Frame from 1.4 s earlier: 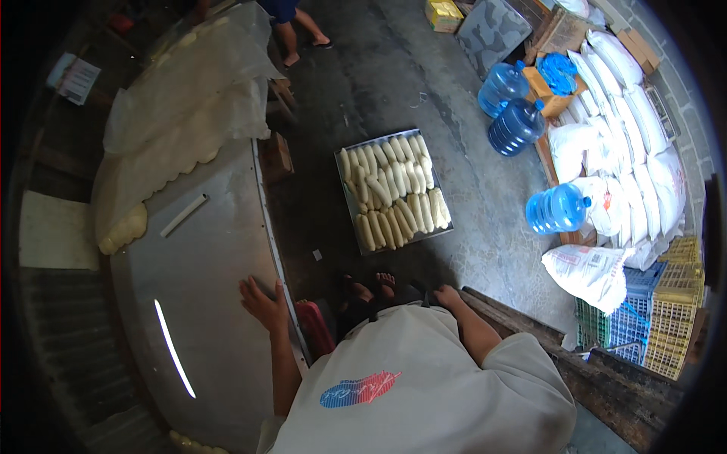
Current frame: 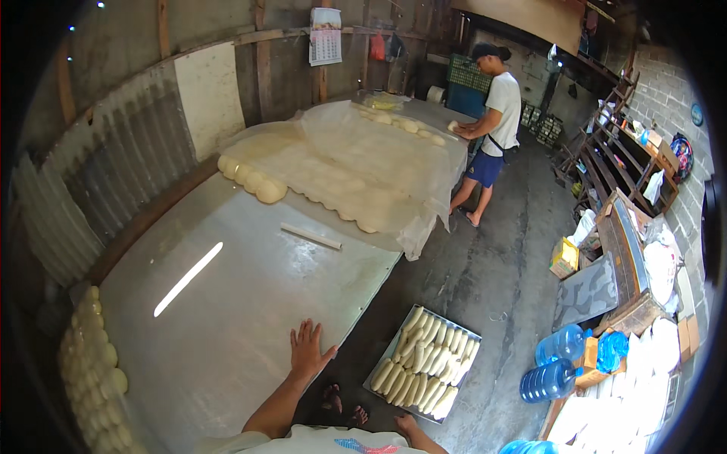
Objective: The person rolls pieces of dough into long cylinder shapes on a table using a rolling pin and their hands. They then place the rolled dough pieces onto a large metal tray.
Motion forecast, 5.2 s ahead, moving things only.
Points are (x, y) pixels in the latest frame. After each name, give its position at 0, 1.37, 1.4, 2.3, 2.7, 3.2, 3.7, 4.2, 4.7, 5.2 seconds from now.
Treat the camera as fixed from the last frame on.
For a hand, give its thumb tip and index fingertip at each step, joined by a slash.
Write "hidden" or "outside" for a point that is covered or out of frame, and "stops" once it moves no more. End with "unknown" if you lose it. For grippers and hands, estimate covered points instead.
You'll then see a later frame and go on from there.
pale dough piece: (270, 191) (270, 191) (270, 191) (270, 191) (271, 191) (279, 260) (285, 312) (202, 275) (236, 321) (236, 321)
left hand: (336, 348)/(317, 325) (330, 345)/(319, 329) (331, 345)/(320, 330) (339, 351)/(329, 337) (346, 351)/(339, 344) (334, 345)/(325, 332) (324, 376)/(320, 368) (239, 426)/(235, 425) (240, 429)/(232, 426) (236, 428)/(228, 425)
right hand: (392, 418)/(397, 419) (422, 219)/(430, 218) (421, 217)/(429, 216) (280, 223)/(278, 201) (280, 196)/(277, 187) (283, 242)/(280, 234) (286, 311)/(279, 298) (205, 290)/(198, 275) (270, 311)/(268, 288) (334, 254)/(338, 236)

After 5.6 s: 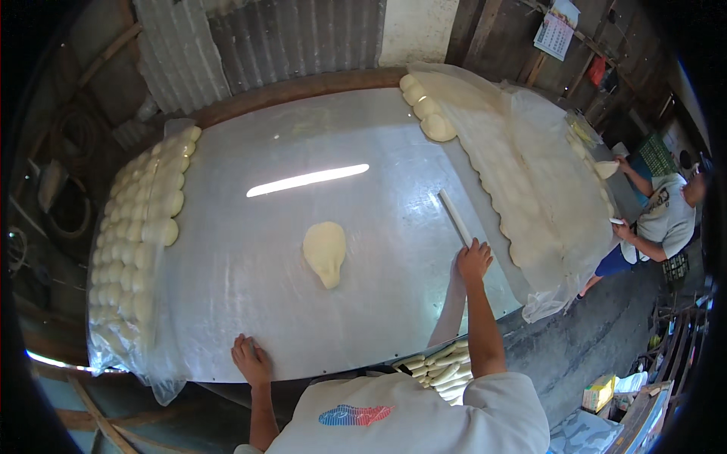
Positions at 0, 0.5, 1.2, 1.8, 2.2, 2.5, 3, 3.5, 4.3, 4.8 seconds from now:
white rolling pin: (457, 220) (458, 221) (321, 245) (317, 206) (316, 192) (312, 178) (315, 206) (324, 238) (330, 273) (331, 329)
left hand: (256, 347)/(249, 339) (257, 346)/(251, 339) (297, 242)/(282, 224) (294, 199)/(281, 194) (311, 203)/(294, 189) (301, 173)/(285, 167) (307, 221)/(293, 214) (326, 251)/(302, 235) (326, 255)/(299, 235) (326, 350)/(309, 327)
right hand: (465, 249)/(476, 238) (471, 248)/(477, 243) (360, 253)/(356, 237) (331, 194)/(344, 168) (329, 192)/(342, 165) (327, 177)/(334, 151) (337, 234)/(337, 210) (340, 256)/(357, 226) (332, 253)/(349, 225) (351, 332)/(356, 310)

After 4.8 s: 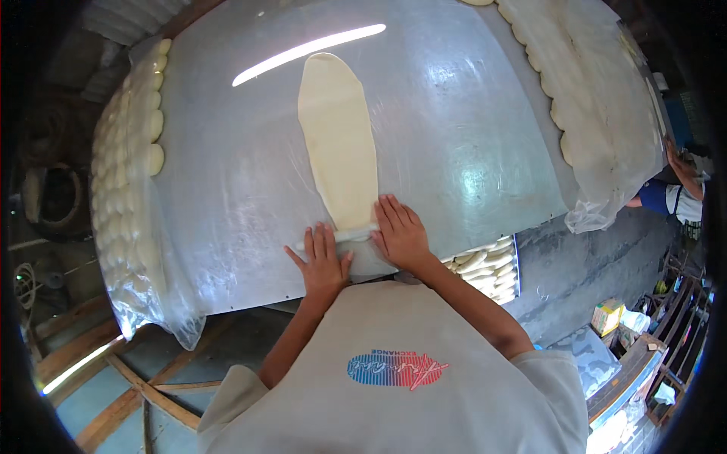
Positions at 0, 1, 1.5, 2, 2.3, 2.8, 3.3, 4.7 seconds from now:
pale dough piece: (338, 143) (338, 143) (341, 143) (324, 137) (300, 121) (263, 8) (334, 107) (338, 125)
white rolling pin: (352, 235) (493, 84) stops
left hand: (348, 253)/(325, 227) (311, 76)/(295, 63) (312, 64)/(311, 66) (246, 89)/(253, 97) (221, 60)/(230, 72) outside (326, 174)/(324, 174) (340, 261)/(326, 240)
right hand: (376, 230)/(381, 202) (408, 108)/(417, 84) (340, 62)/(340, 61) (341, 69)/(335, 53) (312, 17)/outside outside (374, 159)/(368, 154) (346, 227)/(350, 201)

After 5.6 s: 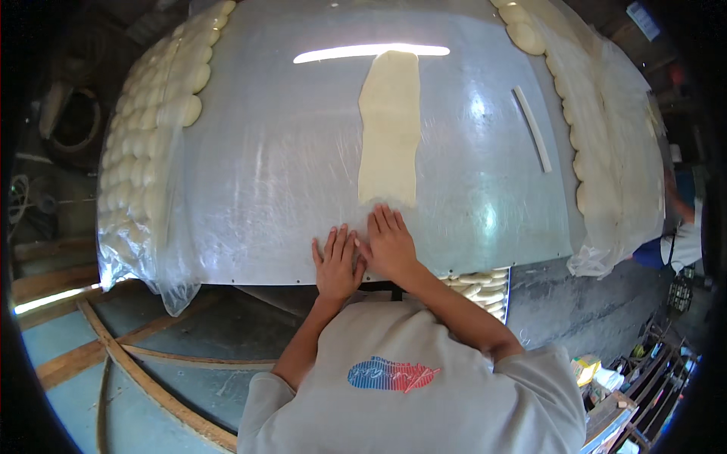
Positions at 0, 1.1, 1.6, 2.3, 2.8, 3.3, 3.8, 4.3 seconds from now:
left hand: (361, 257)/(352, 234) (337, 110)/(330, 102) (394, 56)/(395, 48) (389, 63)/(392, 57) (376, 80)/(384, 71) (383, 72)/(385, 62) (387, 84)/(384, 65) (385, 148)/(376, 116)
right hand: (359, 236)/(374, 211) (431, 150)/(434, 134) (409, 65)/(407, 50) (411, 60)/(413, 54) (418, 81)/(414, 75) (413, 70)/(409, 61) (412, 89)/(416, 79) (409, 127)/(417, 107)

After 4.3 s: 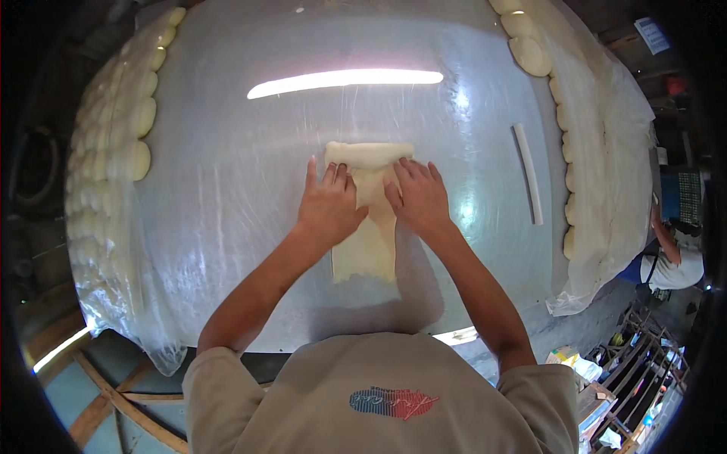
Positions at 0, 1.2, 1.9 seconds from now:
pale dough piece: (367, 200) (368, 226) (366, 266)
left hand: (360, 212)/(348, 170) (351, 264)/(336, 232) (344, 304)/(336, 269)
right hand: (387, 187)/(397, 157) (394, 229)/(407, 206) (389, 303)/(401, 272)

